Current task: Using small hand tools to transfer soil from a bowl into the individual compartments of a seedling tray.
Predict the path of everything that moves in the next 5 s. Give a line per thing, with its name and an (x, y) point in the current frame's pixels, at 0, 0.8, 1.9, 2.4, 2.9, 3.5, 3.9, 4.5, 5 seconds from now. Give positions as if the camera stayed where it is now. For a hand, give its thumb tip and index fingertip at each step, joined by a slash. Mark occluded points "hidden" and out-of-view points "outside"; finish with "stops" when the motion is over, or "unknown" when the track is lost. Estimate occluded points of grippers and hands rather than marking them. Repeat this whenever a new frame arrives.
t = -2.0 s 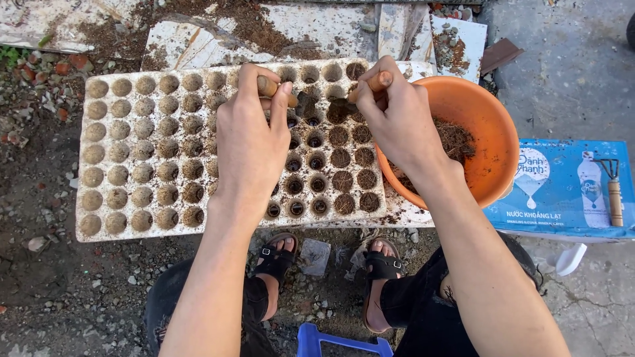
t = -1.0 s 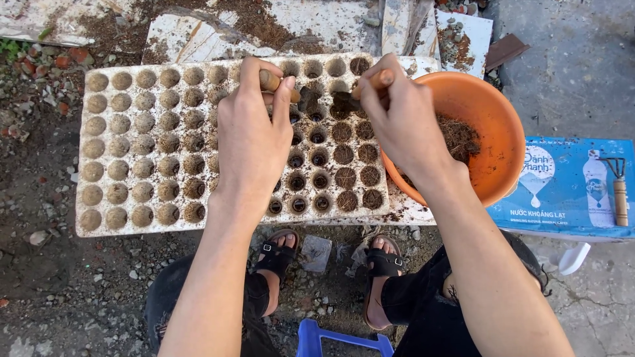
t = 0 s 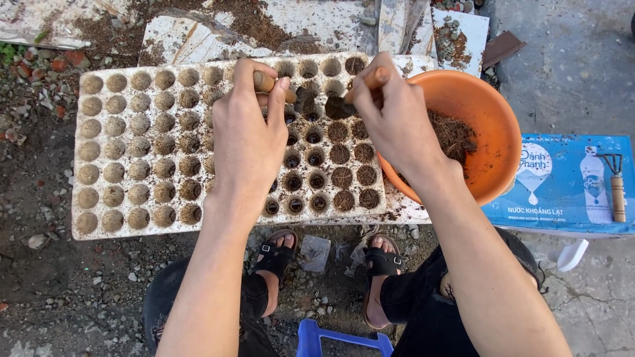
small trowel with tan wooden handle and rounded blade: (286, 94) (287, 92) (304, 106) (303, 108) (308, 111) (317, 117) (304, 105) stops
small trowel with reddish wooden handle and pointed blade: (354, 94) (359, 90) (367, 99) (366, 100) (366, 98) (373, 95) (367, 98) (368, 99) (357, 101)
left hand: (285, 86)/(280, 82) (288, 87)/(284, 84) (299, 102)/(295, 98) (306, 111)/(300, 103) (305, 110)/(291, 105) (317, 124)/(306, 123) (304, 109)/(303, 112) (298, 104)/(296, 107) (299, 106)/(298, 106)
right hand: (357, 82)/(358, 97) (362, 73)/(379, 92) (372, 95)/(374, 113) (375, 93)/(379, 110) (375, 86)/(388, 101) (380, 81)/(402, 97) (378, 90)/(391, 102) (376, 88)/(392, 99) (364, 93)/(378, 105)

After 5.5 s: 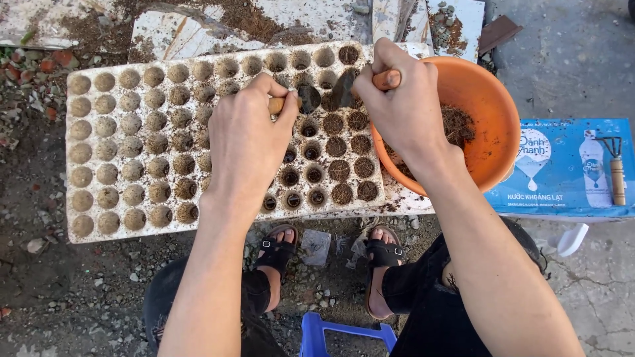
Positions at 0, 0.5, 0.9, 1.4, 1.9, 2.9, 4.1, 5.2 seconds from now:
small trowel with tan wooden handle and rounded blade: (294, 102) (292, 101) (292, 102) (306, 106) (303, 108) (300, 108) (299, 100) (304, 104)
small trowel with reddish wooden handle and pointed blade: (361, 86) (355, 88) (351, 91) (446, 107) (443, 105) (424, 97) (485, 78) (457, 89)
left hand: (293, 103)/(290, 102) (291, 99)/(288, 100) (290, 101)/(288, 101) (306, 105)/(301, 109) (305, 109)/(299, 113) (301, 107)/(297, 110) (300, 101)/(295, 102) (306, 102)/(300, 106)
right hand: (370, 77)/(383, 89) (364, 87)/(366, 95) (356, 80)/(369, 95) (451, 94)/(456, 107) (458, 99)/(452, 111) (433, 95)/(428, 99) (497, 62)/(508, 82) (480, 61)/(487, 85)

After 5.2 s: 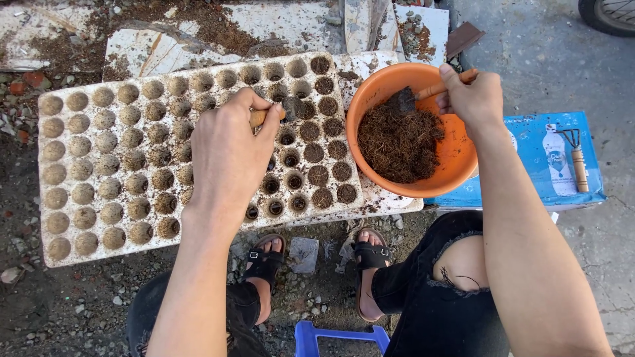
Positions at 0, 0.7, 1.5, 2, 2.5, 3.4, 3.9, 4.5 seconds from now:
small trowel with reddish wooden handle and pointed blade: (425, 93) (419, 100) (421, 101) (418, 100) (421, 102) (431, 98) (424, 101) (418, 104)
right hand: (443, 67)/(450, 88) (438, 74)/(437, 95) (443, 71)/(442, 95) (435, 72)/(424, 99) (445, 75)/(442, 98) (459, 78)/(453, 90) (443, 78)/(433, 102) (433, 86)/(432, 104)

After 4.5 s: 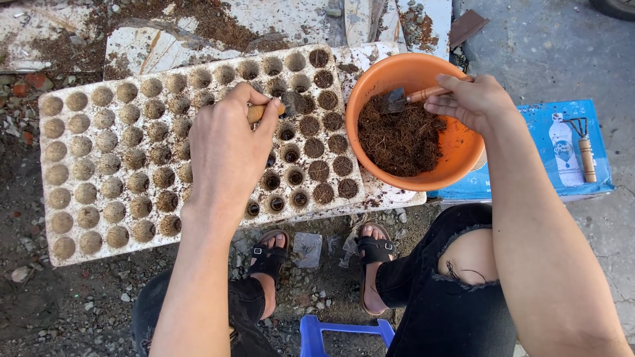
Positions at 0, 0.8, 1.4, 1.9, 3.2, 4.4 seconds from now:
small trowel with tan wooden handle and rounded blade: (276, 110) (274, 109) (274, 97) (271, 106) (278, 111) (263, 101)
small trowel with reddish wooden handle and pointed blade: (421, 95) (424, 94) (405, 72) (352, 81) (355, 68) (341, 80)
left hand: (276, 109)/(272, 111) (276, 106)/(271, 110) (265, 100)/(268, 104) (269, 107)/(270, 113) (269, 110)/(272, 119) (256, 102)/(254, 110)
right hand: (437, 76)/(436, 94) (452, 76)/(447, 87) (439, 50)/(431, 64) (367, 60)/(355, 82) (367, 35)/(362, 71) (348, 53)/(356, 82)

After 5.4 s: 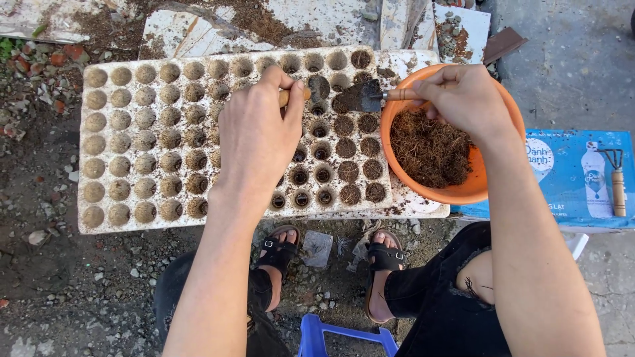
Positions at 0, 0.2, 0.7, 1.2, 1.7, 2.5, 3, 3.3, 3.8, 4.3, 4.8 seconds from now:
small trowel with reddish wooden handle and pointed blade: (393, 95) (393, 98) (390, 102) (388, 104) (403, 85) (387, 91) (384, 93) (387, 91) (384, 96) (388, 89) (381, 96)
right hand: (417, 84)/(419, 101) (403, 92)/(406, 98) (401, 97)/(405, 110) (398, 99)/(391, 107) (417, 83)/(412, 89) (391, 94)/(396, 85) (391, 98)/(398, 88) (396, 92)/(400, 86) (390, 97)/(398, 93) (392, 91)/(401, 85) (385, 98)/(393, 92)

